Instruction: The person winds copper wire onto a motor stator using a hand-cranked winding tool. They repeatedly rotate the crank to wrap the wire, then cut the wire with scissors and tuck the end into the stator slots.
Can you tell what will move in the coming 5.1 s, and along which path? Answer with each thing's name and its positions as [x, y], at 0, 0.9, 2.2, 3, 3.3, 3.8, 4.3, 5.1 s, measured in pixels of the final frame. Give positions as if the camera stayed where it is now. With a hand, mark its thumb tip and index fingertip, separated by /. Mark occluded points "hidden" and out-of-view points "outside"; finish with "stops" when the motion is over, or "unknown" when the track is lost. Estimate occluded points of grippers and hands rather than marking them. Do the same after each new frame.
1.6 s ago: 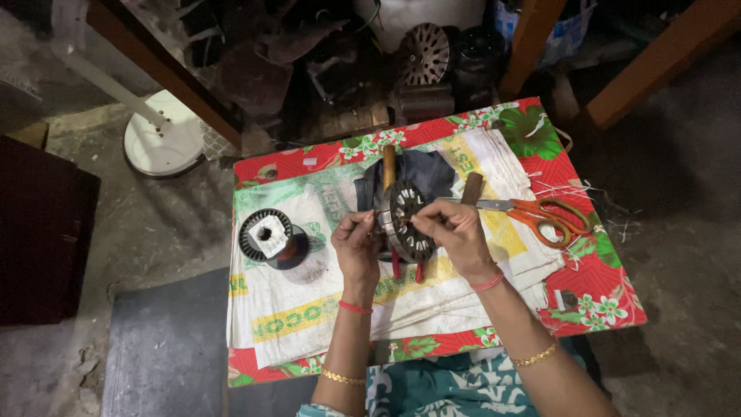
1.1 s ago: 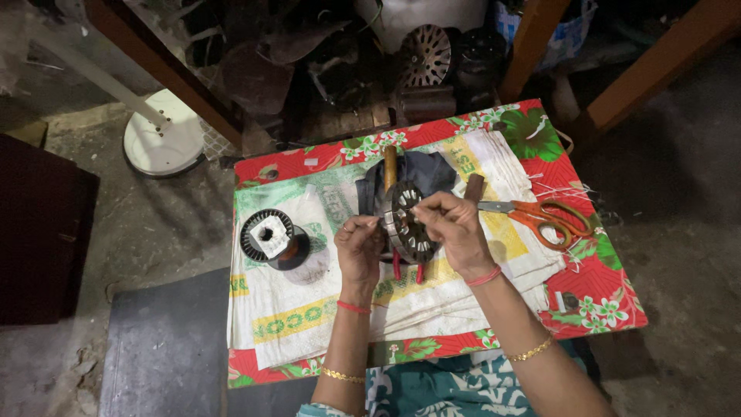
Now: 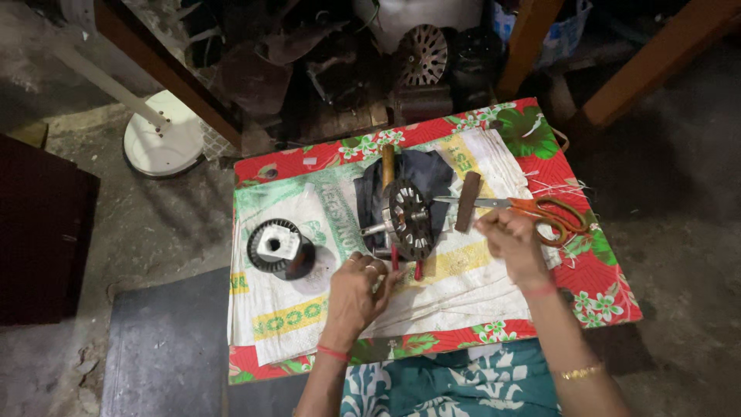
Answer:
thin copper wire: [446, 225] [439, 226] [441, 223] [443, 230] [451, 224] [454, 228] [403, 237] [394, 229]
left hand: [395, 273]/[384, 275] [298, 260]/[294, 261] [235, 189]/[227, 193] [405, 396]/[425, 385] [404, 235]/[407, 207] [442, 263]/[450, 250] [408, 252]/[408, 251] [373, 225]/[376, 226]
right hand: [479, 227]/[480, 232] [464, 226]/[469, 231] [462, 225]/[468, 230] [462, 229]/[468, 234] [470, 228]/[472, 232] [472, 235]/[465, 222] [414, 239]/[411, 231] [411, 233]/[412, 228]

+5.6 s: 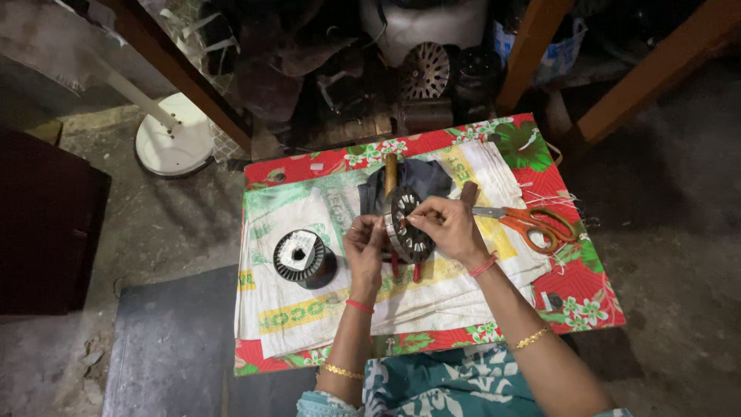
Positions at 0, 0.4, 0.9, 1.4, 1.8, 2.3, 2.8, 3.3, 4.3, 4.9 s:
thin copper wire: [396, 218] [423, 222] [444, 249] [402, 234] [390, 230] [390, 228] [390, 214] [444, 219] [390, 231] [388, 226]
left hand: [380, 221]/[382, 225] [383, 225]/[382, 219] [435, 252]/[439, 235] [395, 236]/[399, 237] [372, 227]/[374, 229] [370, 226]/[371, 229] [374, 217]/[375, 219] [369, 221]/[365, 213] [373, 232]/[376, 234] [372, 224]/[374, 226]
right hand: [412, 219]/[415, 219] [442, 224]/[444, 225] [455, 253]/[455, 251] [414, 239]/[408, 231] [409, 233]/[409, 227] [409, 234]/[409, 229] [406, 216]/[409, 216] [470, 226]/[471, 225] [405, 233]/[405, 228] [406, 232]/[405, 229]

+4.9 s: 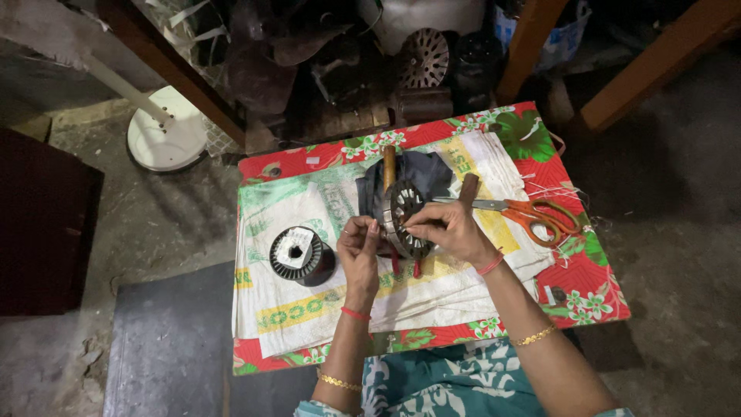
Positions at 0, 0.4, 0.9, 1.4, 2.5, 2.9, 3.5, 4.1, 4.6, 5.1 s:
thin copper wire: [393, 225] [390, 227] [386, 214] [394, 206] [443, 207] [442, 206] [443, 207] [448, 207] [449, 203] [406, 213]
left hand: [376, 223]/[378, 225] [376, 219]/[378, 223] [372, 213]/[374, 217] [380, 212]/[382, 215] [399, 228]/[394, 218] [400, 230]/[393, 218] [399, 229]/[394, 218] [394, 234]/[392, 219] [403, 240]/[391, 216] [416, 238]/[394, 211]
right hand: [411, 231]/[410, 228] [407, 230]/[411, 230] [399, 215]/[407, 216] [412, 202]/[420, 205] [453, 207]/[461, 214] [453, 208]/[461, 216] [453, 208]/[462, 216] [460, 210]/[466, 215] [462, 204]/[468, 202] [411, 219]/[407, 208]

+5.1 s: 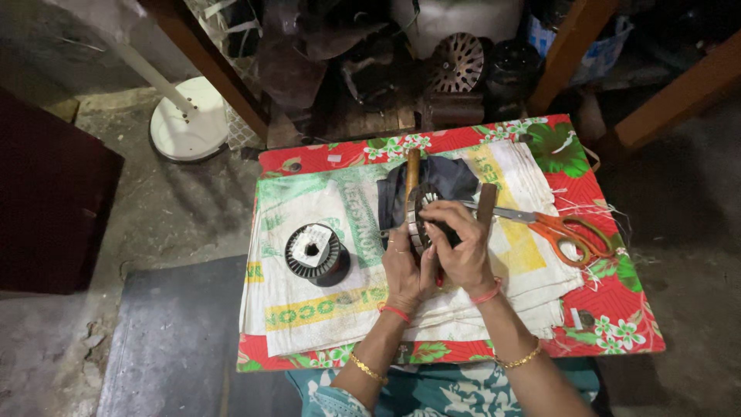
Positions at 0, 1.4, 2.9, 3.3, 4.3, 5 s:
left hand: [432, 245]/[411, 215] [431, 247]/[416, 226] [429, 245]/[419, 230] [432, 245]/[411, 222] stops

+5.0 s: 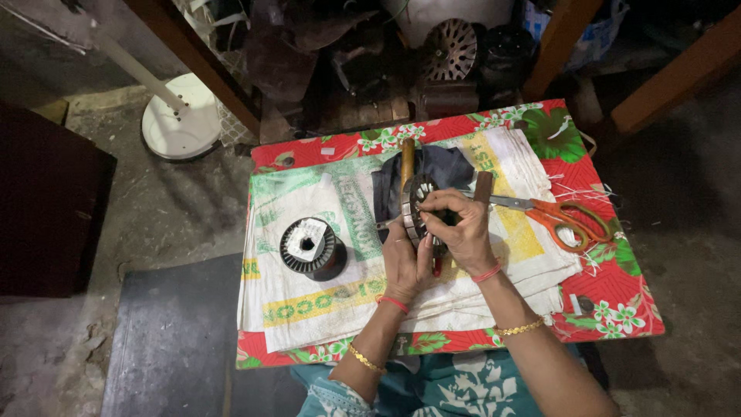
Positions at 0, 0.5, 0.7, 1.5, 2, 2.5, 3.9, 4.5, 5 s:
round slotted motor stator: [421, 212] [425, 214] [424, 213] [423, 212] [430, 223] [430, 215] [428, 216] [427, 225] [434, 224]
thin copper wire: [419, 208] [420, 210] [420, 209] [423, 206] [440, 204] [442, 206] [433, 206] [427, 209] [447, 218]
left hand: [428, 234]/[413, 214] [428, 234]/[406, 211] [426, 235]/[411, 215] [424, 232]/[411, 218] [403, 228]/[394, 209] [428, 233]/[407, 217] [422, 238]/[401, 218] [427, 243]/[404, 219] [433, 245]/[403, 216]
right hand: [425, 217]/[425, 208] [424, 215]/[424, 206] [426, 215]/[425, 206] [427, 219]/[423, 210] [453, 207]/[450, 189] [446, 207]/[450, 204] [439, 204]/[443, 204] [432, 215]/[434, 207] [451, 220]/[455, 224]

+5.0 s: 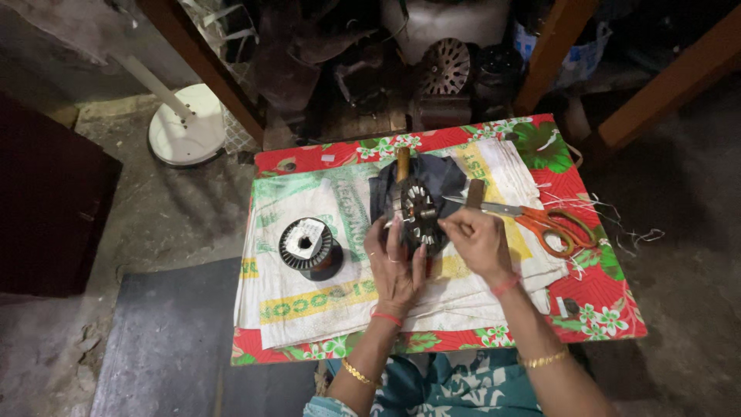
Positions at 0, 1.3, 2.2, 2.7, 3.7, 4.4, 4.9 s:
thin copper wire: [435, 220] [395, 220] [391, 212] [395, 206] [449, 214] [400, 224] [393, 218]
left hand: [422, 245]/[393, 217] [382, 223]/[382, 229] [368, 214]/[369, 223] [370, 217]/[370, 218] [428, 227]/[425, 208] [391, 224]/[392, 226] [373, 212]/[374, 217]
right hand: [439, 222]/[444, 226] [412, 222]/[412, 217] [413, 211]/[414, 213] [413, 198]/[414, 202] [471, 221]/[472, 224] [414, 231]/[408, 226] [412, 223]/[415, 220]

